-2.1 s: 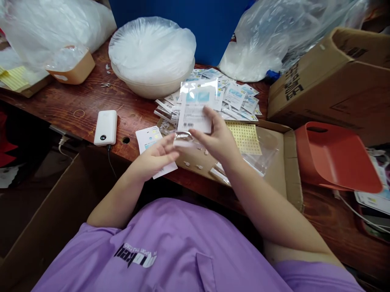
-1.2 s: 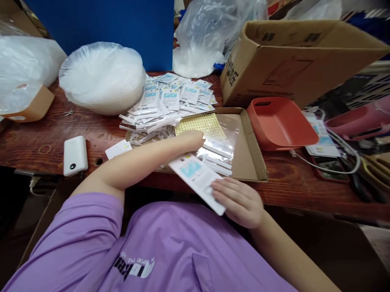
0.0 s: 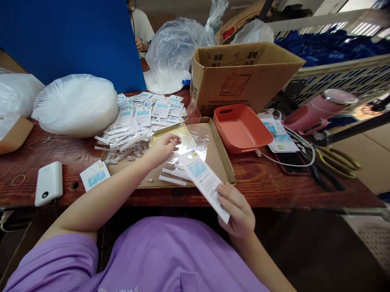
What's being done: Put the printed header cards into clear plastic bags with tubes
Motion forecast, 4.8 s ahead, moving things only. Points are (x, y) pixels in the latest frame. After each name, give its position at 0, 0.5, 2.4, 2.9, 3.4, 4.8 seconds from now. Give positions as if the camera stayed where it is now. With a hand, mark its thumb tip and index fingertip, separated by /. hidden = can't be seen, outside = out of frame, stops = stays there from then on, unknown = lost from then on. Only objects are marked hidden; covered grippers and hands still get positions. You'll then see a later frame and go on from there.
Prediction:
printed header card: (205, 182) (160, 190) (138, 107) stops
printed header card: (96, 176) (96, 176) (102, 184) (153, 198) (213, 187) (149, 160)
clear plastic bag: (192, 144) (149, 159) (138, 107) stops
clear plastic bag: hidden hidden hidden hidden (198, 146) (149, 152)
left hand: (178, 140)/(181, 142) (125, 173)/(129, 160) (113, 133)/(101, 118) (151, 146)/(154, 148) (193, 150)/(185, 144) (137, 203)/(146, 183)
right hand: (218, 207)/(215, 199) (175, 209)/(165, 208) (109, 204)/(103, 196) (166, 209)/(158, 207) (222, 198)/(219, 194) (137, 190)/(142, 155)

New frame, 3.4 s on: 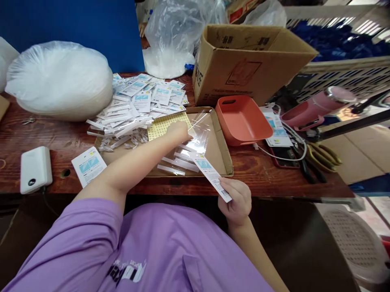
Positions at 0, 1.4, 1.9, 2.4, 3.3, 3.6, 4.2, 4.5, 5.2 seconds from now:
printed header card: (212, 177) (148, 149) (128, 98) (134, 101) stops
printed header card: (90, 166) (90, 166) (90, 166) (86, 174) (171, 178) (213, 178) (176, 195) (166, 193) (151, 149)
clear plastic bag: (196, 136) (147, 140) (130, 95) (134, 101) stops
clear plastic bag: hidden hidden hidden hidden hidden (197, 142) (162, 147) (154, 148) (154, 144)
left hand: (193, 140)/(185, 134) (138, 192)/(147, 173) (116, 156)/(123, 128) unknown
right hand: (221, 188)/(219, 184) (136, 180)/(142, 142) (113, 134)/(120, 99) (100, 191)/(92, 179) (184, 198)/(173, 195) (222, 193)/(219, 191) (195, 215)/(190, 219) (182, 212)/(178, 217) (138, 188)/(127, 161)

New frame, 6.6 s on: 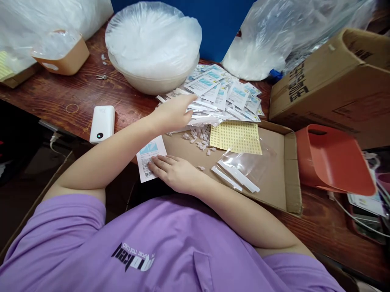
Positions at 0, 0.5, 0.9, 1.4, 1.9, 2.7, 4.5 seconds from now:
printed header card: (151, 157) (231, 204) (279, 203) (241, 195) (255, 181) (231, 164) (203, 82)
printed header card: hidden (162, 143) (162, 143) (162, 143) (162, 143) (162, 143) (152, 147)
clear plastic bag: hidden (254, 166) (255, 161) (256, 159) (254, 165) (219, 157) (203, 82)
left hand: (190, 113)/(199, 99) (259, 169)/(239, 144) (255, 147)/(245, 147) (247, 142)/(243, 139) (255, 153)/(258, 150) (238, 170)/(239, 160) (109, 130)/(114, 116)
right hand: (158, 173)/(149, 165) (251, 224)/(240, 217) (283, 223)/(289, 219) (257, 217)/(252, 211) (263, 202)/(266, 194) (232, 197)/(246, 177) (163, 166)/(161, 144)

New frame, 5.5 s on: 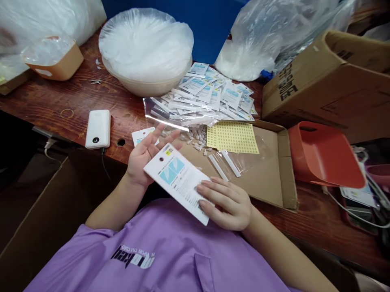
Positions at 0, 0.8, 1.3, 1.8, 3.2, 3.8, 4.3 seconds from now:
printed header card: (179, 180) (198, 152) (202, 135) (186, 100) stops
printed header card: (144, 136) (144, 136) (144, 136) (152, 150) (234, 189) (220, 171) (220, 171)
clear plastic bag: (166, 126) (195, 144) (201, 136) (186, 102) stops
clear plastic bag: hidden hidden hidden hidden (225, 149) (206, 153) (207, 159)
left hand: (151, 134)/(165, 123) (189, 146)/(204, 144) (198, 167)/(205, 150) unknown
right hand: (203, 203)/(201, 204) (204, 190)/(191, 180) (198, 163)/(229, 129) (162, 163)/(158, 142) (253, 216)/(251, 212) (235, 206)/(231, 195) (219, 201)/(226, 173)

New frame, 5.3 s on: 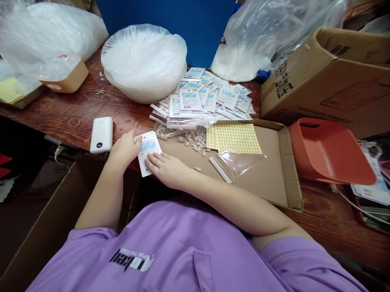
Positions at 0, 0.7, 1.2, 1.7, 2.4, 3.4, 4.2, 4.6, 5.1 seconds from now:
printed header card: (149, 152) (152, 153) (236, 189) (239, 188) (239, 194) (210, 161) (192, 97) (193, 94) (193, 94)
clear plastic bag: (236, 165) (236, 165) (236, 165) (236, 155) (235, 138) (206, 167) (191, 99) stops
yellow sticker sheets: (233, 138) (233, 138) (233, 138) (233, 138) (233, 138) (233, 138) (233, 138) (246, 139) (252, 144)
left hand: (142, 137)/(138, 132) (146, 136)/(146, 135) (179, 129)/(176, 127) unknown
right hand: (154, 174)/(147, 162) (165, 174)/(154, 167) (260, 212)/(256, 206) (267, 214)/(260, 208) (271, 233)/(264, 229) (223, 195)/(235, 158) (219, 168)/(215, 159) (218, 147)/(230, 133) (275, 162)/(260, 146)

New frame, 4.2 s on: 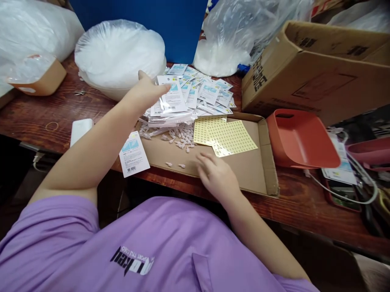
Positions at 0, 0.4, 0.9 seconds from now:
left hand: (168, 89)/(155, 82) (134, 144)/(121, 141) unknown
right hand: (200, 163)/(197, 154) (201, 142)/(212, 128) (251, 153)/(238, 139)

